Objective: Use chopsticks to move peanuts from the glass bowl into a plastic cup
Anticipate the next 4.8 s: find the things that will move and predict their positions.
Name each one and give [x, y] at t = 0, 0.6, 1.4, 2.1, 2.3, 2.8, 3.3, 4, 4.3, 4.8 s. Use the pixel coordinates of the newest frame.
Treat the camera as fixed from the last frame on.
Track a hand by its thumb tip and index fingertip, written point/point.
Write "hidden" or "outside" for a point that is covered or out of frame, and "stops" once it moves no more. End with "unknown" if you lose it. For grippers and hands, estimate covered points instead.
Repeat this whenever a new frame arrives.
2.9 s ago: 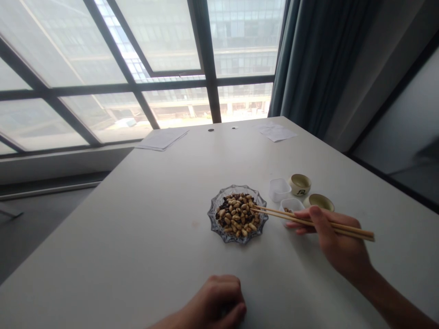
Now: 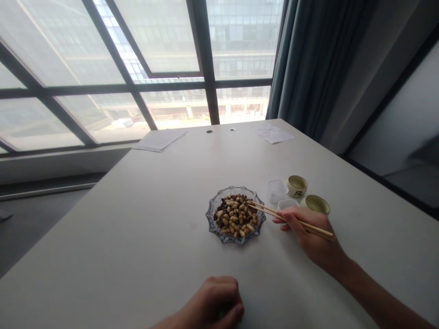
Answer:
pair of wooden chopsticks: [291, 220] [360, 200] [292, 224] [295, 226] [302, 224] [359, 199] [307, 224] [301, 231] [302, 233] [296, 234]
pale peanut: [248, 203] [300, 181] hidden hidden hidden hidden hidden hidden hidden hidden
right hand: [283, 214]/[276, 220] [344, 182]/[338, 188] [287, 221]/[277, 220] [288, 217]/[278, 221] [294, 215]/[285, 217] [345, 182]/[337, 187] [300, 214]/[290, 219] [288, 223]/[283, 230] [289, 226]/[283, 235] [285, 229]/[280, 240]

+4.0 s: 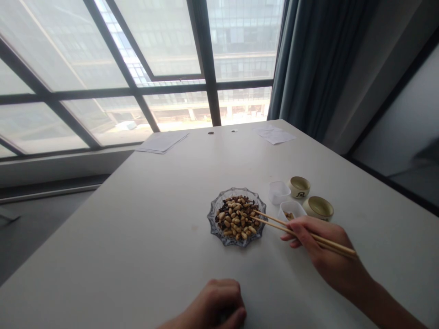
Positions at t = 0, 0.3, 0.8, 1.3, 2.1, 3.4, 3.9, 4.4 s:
pair of wooden chopsticks: [304, 234] [305, 236] [298, 237] [300, 238] [293, 243] [296, 232] [308, 235] [346, 207]
dark raisin: hidden hidden hidden hidden hidden hidden [255, 200] [298, 180]
right hand: [290, 225]/[285, 232] [291, 228]/[285, 237] [287, 232]/[282, 243] [289, 233]/[281, 239] [280, 239]/[275, 249] [285, 231]/[278, 232] [299, 228]/[288, 230] [336, 196]/[330, 203]

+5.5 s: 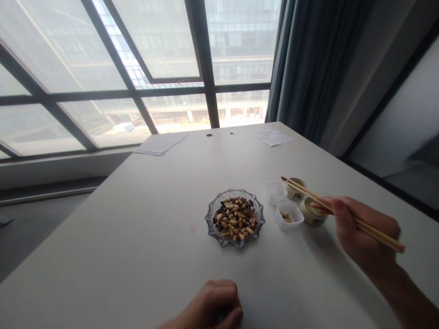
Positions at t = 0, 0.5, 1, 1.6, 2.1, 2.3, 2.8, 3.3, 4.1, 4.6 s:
pair of wooden chopsticks: [344, 213] [345, 213] [378, 195] [387, 193] [396, 191] [398, 192] [400, 196] [405, 204] [301, 229] [308, 225]
small olive ceramic cup: [296, 190] [296, 190] [296, 190] [297, 188] [303, 182] [299, 186] [298, 189] stops
dark raisin: [283, 178] [275, 196] stops
left hand: [243, 311]/[227, 324] [244, 312]/[228, 324] [260, 266]/[267, 251] [299, 192]/[297, 182] [295, 193]/[306, 174] [300, 189]/[298, 178] [299, 190]/[297, 183] [298, 183]/[297, 173] [260, 328]/[269, 313] [256, 324]/[265, 316]
right hand: [333, 199]/[320, 201] [336, 199]/[322, 201] [375, 178]/[355, 180] [391, 178]/[371, 184] [430, 183]/[392, 186] [424, 183]/[390, 187] [421, 184]/[386, 187] [406, 186]/[379, 190] [297, 219]/[287, 227] [304, 211]/[294, 218]

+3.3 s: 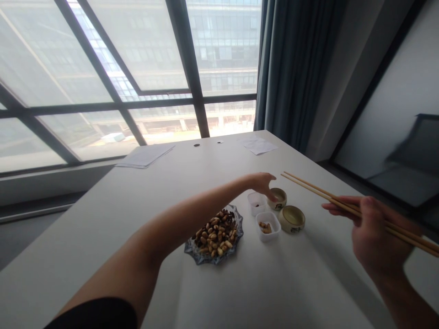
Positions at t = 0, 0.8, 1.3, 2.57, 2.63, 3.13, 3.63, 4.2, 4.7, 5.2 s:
pair of wooden chopsticks: [361, 213] [272, 243] [277, 239] [320, 233] [314, 240] [260, 251] [265, 252] [270, 252] [274, 250] [330, 240]
tan peanut: hidden hidden hidden hidden hidden hidden hidden hidden [209, 234] [266, 219]
left hand: [278, 193]/[277, 183] outside outside outside outside outside outside outside outside outside
right hand: [360, 196]/[340, 200] [268, 233]/[261, 241] [273, 225]/[267, 231] [320, 227]/[308, 226] [311, 229]/[300, 230] [256, 238]/[248, 248] unknown

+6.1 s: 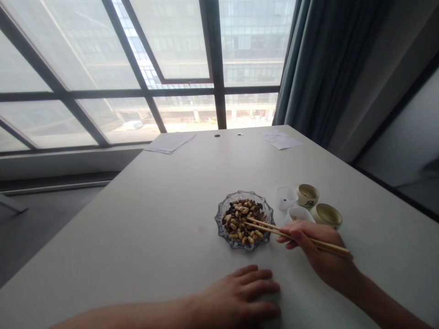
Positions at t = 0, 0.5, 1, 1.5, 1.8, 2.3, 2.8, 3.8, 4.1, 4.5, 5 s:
pair of wooden chopsticks: [299, 238] [375, 217] [383, 217] [315, 236] [294, 227] [354, 219] [380, 216] [311, 224] [296, 223] [328, 226] [389, 214]
pale peanut: [246, 221] [298, 184] hidden hidden hidden hidden hidden hidden hidden hidden hidden
pale peanut: hidden hidden hidden hidden [245, 212] [280, 188] hidden hidden hidden hidden hidden
pale peanut: hidden hidden hidden hidden hidden hidden hidden hidden [246, 212] [262, 205] hidden
left hand: outside/[276, 316] outside/[277, 316] outside/[279, 316] outside/[277, 315] outside/[276, 314] [265, 328]/[277, 315] outside/[278, 316] outside/[278, 316] [265, 326]/[277, 314] outside/[277, 316] outside/[278, 315]
right hand: [290, 232]/[278, 235] [371, 208]/[361, 205] [374, 207]/[364, 204] [306, 232]/[296, 232] [289, 224]/[278, 226] [345, 207]/[332, 206] [361, 199]/[352, 200] [305, 218]/[295, 221] [289, 217]/[280, 222] [320, 216]/[309, 216] [378, 200]/[369, 200]

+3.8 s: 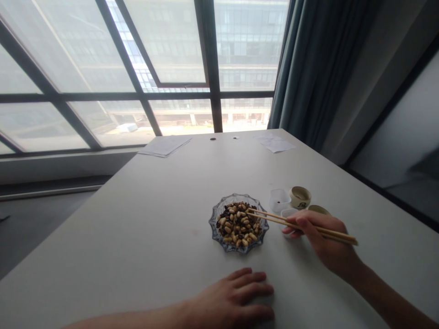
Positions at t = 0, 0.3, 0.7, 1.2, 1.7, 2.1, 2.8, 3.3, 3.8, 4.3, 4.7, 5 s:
pair of wooden chopsticks: [303, 226] [289, 225] [318, 227] [374, 214] [291, 223] [297, 225] [373, 218] [298, 231] [288, 230] [350, 221] [373, 216] [329, 216]
pale peanut: hidden [241, 215] [256, 208] hidden hidden hidden hidden hidden hidden hidden hidden hidden
pale peanut: hidden hidden hidden hidden hidden hidden hidden [242, 214] [242, 215] [276, 193] hidden hidden
right hand: [296, 220]/[287, 223] [282, 218]/[273, 224] [311, 217]/[301, 218] [364, 201]/[356, 201] [284, 217]/[277, 220] [292, 218]/[283, 223] [360, 206]/[353, 202] [293, 226]/[284, 227] [283, 224]/[273, 227] [339, 207]/[329, 208] [360, 202]/[351, 201] [320, 208]/[309, 206]

